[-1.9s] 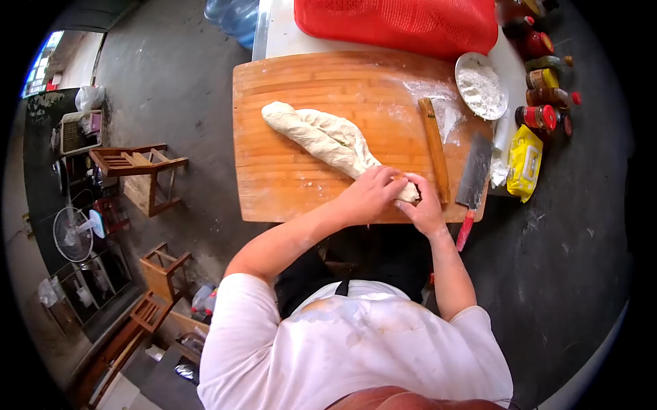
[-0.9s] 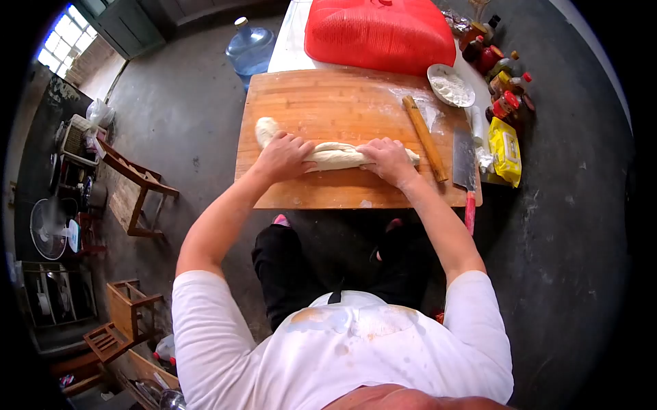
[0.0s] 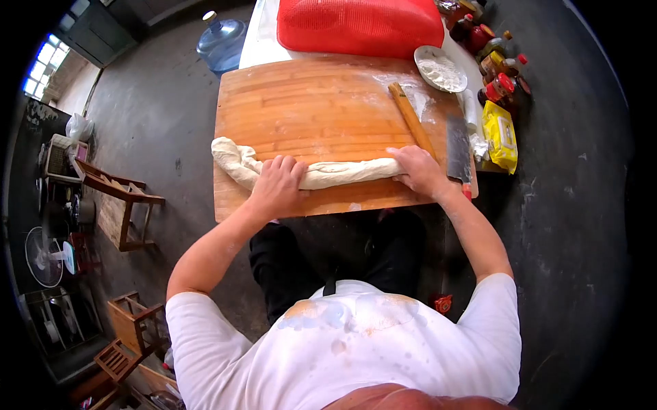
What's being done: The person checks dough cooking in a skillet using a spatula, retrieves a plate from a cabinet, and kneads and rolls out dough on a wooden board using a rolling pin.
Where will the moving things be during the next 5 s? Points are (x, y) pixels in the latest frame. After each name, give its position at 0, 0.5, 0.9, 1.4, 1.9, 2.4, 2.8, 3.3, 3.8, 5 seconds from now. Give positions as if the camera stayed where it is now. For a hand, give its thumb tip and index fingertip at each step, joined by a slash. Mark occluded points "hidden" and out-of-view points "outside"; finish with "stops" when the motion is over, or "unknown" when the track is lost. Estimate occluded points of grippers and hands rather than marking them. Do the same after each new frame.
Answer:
piece of pale dough: (313, 175) (320, 155) (318, 174) (307, 138) (303, 185) (321, 176) (334, 195) (322, 196) (321, 196) (297, 181)
left hand: (305, 191)/(305, 162) (321, 171)/(311, 153) (312, 195)/(305, 163) (312, 149)/(295, 124) (296, 203)/(287, 184) (368, 151)/(367, 136) (371, 182)/(370, 171) (358, 151)/(355, 155) (351, 145)/(355, 152) (336, 169)/(335, 154)
right hand: (397, 169)/(389, 152) (338, 158)/(323, 134) (376, 127)/(363, 124) (319, 148)/(315, 113) (372, 142)/(358, 128) (373, 141)/(367, 105) (354, 138)/(360, 104) (400, 99)/(407, 93) (417, 83)/(418, 87) (328, 162)/(309, 136)

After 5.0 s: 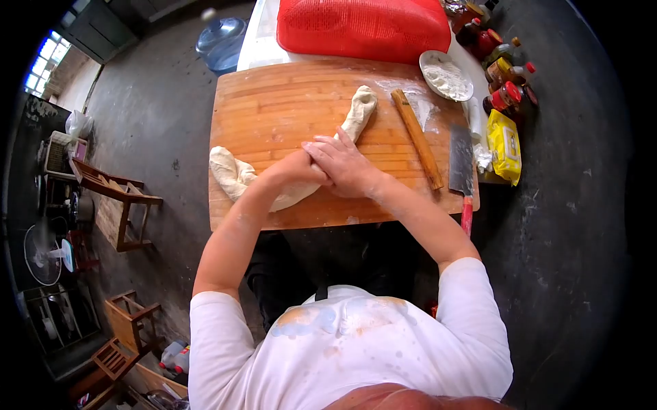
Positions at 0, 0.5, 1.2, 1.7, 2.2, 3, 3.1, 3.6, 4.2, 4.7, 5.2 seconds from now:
piece of pale dough: (294, 193) (299, 195) (302, 189) (307, 185) (303, 183) (304, 187) (304, 187) (287, 195) (280, 206) (286, 190) (294, 188)
left hand: (334, 182)/(334, 164) (321, 180)/(313, 171) (287, 200)/(287, 155) (292, 203)/(294, 170) (254, 203)/(251, 180) (320, 187)/(320, 172) (319, 188)/(316, 176) (325, 207)/(328, 187) (269, 203)/(294, 209) (252, 192)/(260, 173) (246, 184)/(234, 174)
right hand: (326, 173)/(307, 146) (316, 158)/(309, 150) (324, 203)/(317, 156) (322, 182)/(310, 166) (370, 179)/(366, 173) (319, 166)/(309, 147) (317, 168)/(308, 148) (349, 126)/(356, 95) (314, 219)/(309, 211) (324, 192)/(329, 169) (334, 179)/(342, 152)

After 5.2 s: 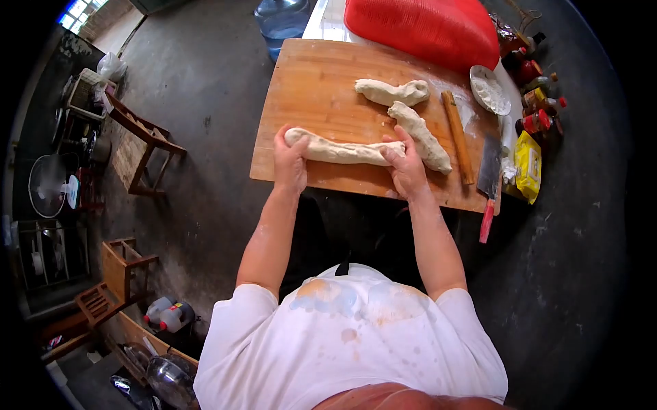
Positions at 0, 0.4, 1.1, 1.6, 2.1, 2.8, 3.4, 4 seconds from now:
piece of pale dough: (345, 152) (338, 145) (336, 138) (317, 134) (341, 145) (334, 111) stops
piece of pale dough: (421, 136) (421, 136) (421, 136) (421, 136) (421, 136) (416, 132) (392, 157) (402, 150)
left hand: (300, 137)/(288, 127) (317, 139)/(314, 116) (330, 110)/(331, 89) (336, 129)/(320, 108) (348, 135)/(338, 109) (343, 107)/(323, 84) (371, 118)/(382, 114) (356, 146)/(373, 132)
right hand: (385, 151)/(394, 131) (361, 152)/(357, 124) (365, 116)/(359, 94) (386, 134)/(380, 125) (381, 137)/(377, 128) (424, 157)/(434, 131) (415, 189)/(399, 166) (435, 165)/(444, 142)

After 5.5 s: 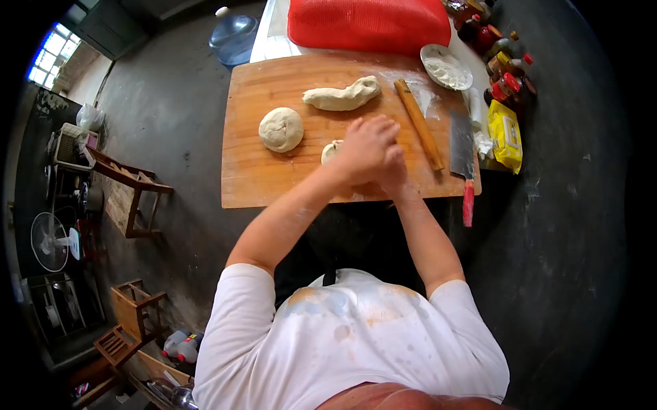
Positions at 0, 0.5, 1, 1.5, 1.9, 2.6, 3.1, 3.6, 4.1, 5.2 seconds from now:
piece of pale dough: (342, 96) (342, 96) (342, 96) (342, 96) (343, 89) (350, 141) (359, 144) (336, 148) (348, 145) (343, 155)
piece of pale dough: (337, 155) (334, 156) (331, 164) (326, 180) (291, 80) stops
left hand: (387, 146)/(389, 118) (334, 139)/(317, 124) (361, 161)/(351, 134) (334, 172)/(322, 151) (292, 87)/(295, 91) (308, 119)/(318, 111) (336, 133)/(335, 119) (334, 122)/(340, 111) (357, 150)/(345, 125) (373, 172)/(374, 142)
right hand: (364, 152)/(367, 130) (381, 157)/(377, 142) (379, 158)/(375, 146) (342, 121)/(343, 95) (342, 100)/(337, 85) (384, 135)/(381, 123) (383, 138)/(378, 123) (347, 135)/(337, 111) (391, 144)/(392, 127) (383, 147)/(381, 130)

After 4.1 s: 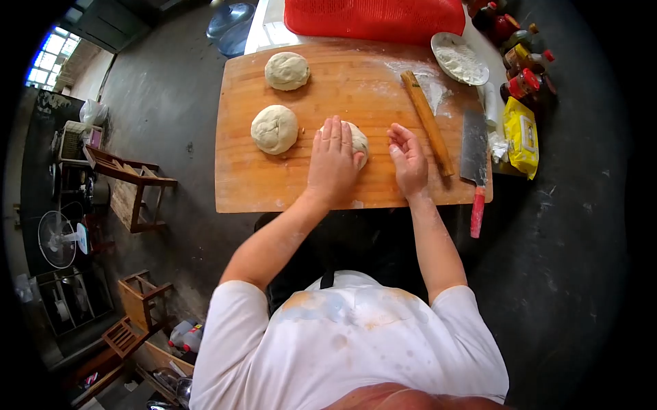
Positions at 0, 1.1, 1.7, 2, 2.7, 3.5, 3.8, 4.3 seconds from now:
piece of pale dough: (274, 129) (274, 129) (274, 129) (274, 129) (249, 103) (248, 110) stops
piece of pale dough: (347, 146) (341, 158) (348, 166) (348, 159) (345, 156) (351, 159) (368, 142) (415, 68)
wooden rolling pin: (428, 122) (428, 122) (428, 122) (428, 122) (428, 122) (426, 118) (449, 143) (449, 143)
left hand: (357, 152)/(344, 124) (373, 178)/(375, 144) (382, 136)/(369, 107) (360, 128)/(349, 102) (245, 99)/(245, 103) (359, 149)/(355, 129) (375, 134)/(375, 114) (403, 53)/(388, 41)
right hand: (395, 146)/(397, 127) (385, 150)/(383, 131) (394, 140)/(389, 127) (392, 140)/(386, 128) (391, 141)/(388, 131) (430, 153)/(441, 129) (442, 168)/(450, 147) (444, 169)/(452, 149)

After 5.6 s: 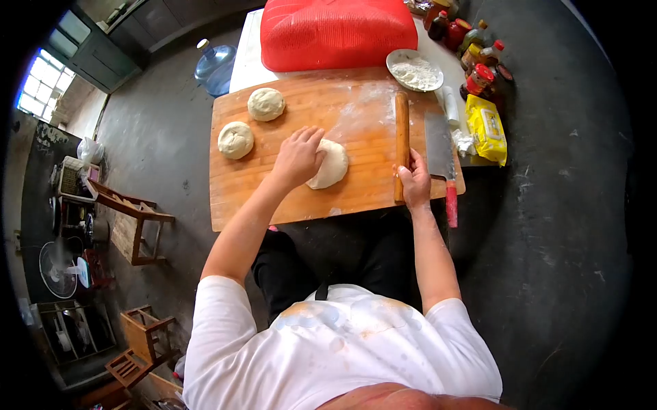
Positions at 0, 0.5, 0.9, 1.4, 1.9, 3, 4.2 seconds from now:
piece of pale dough: (325, 164) (323, 161) (323, 146) (329, 143) stops
wooden rolling pin: (402, 147) (404, 146) (404, 146) (341, 147) (329, 138) (329, 198) (346, 208)
left hand: (319, 148)/(315, 131) (323, 148)/(318, 143) (347, 147)/(337, 118) (311, 124)/(304, 102) (321, 132)/(298, 109) (301, 149)/(297, 152) (324, 123)/(308, 112)
right hand: (402, 165)/(407, 147) (402, 167)/(407, 148) (403, 168)/(408, 149) (370, 160)/(359, 140) (334, 133)/(347, 102) (367, 200)/(358, 190) (379, 211)/(371, 201)

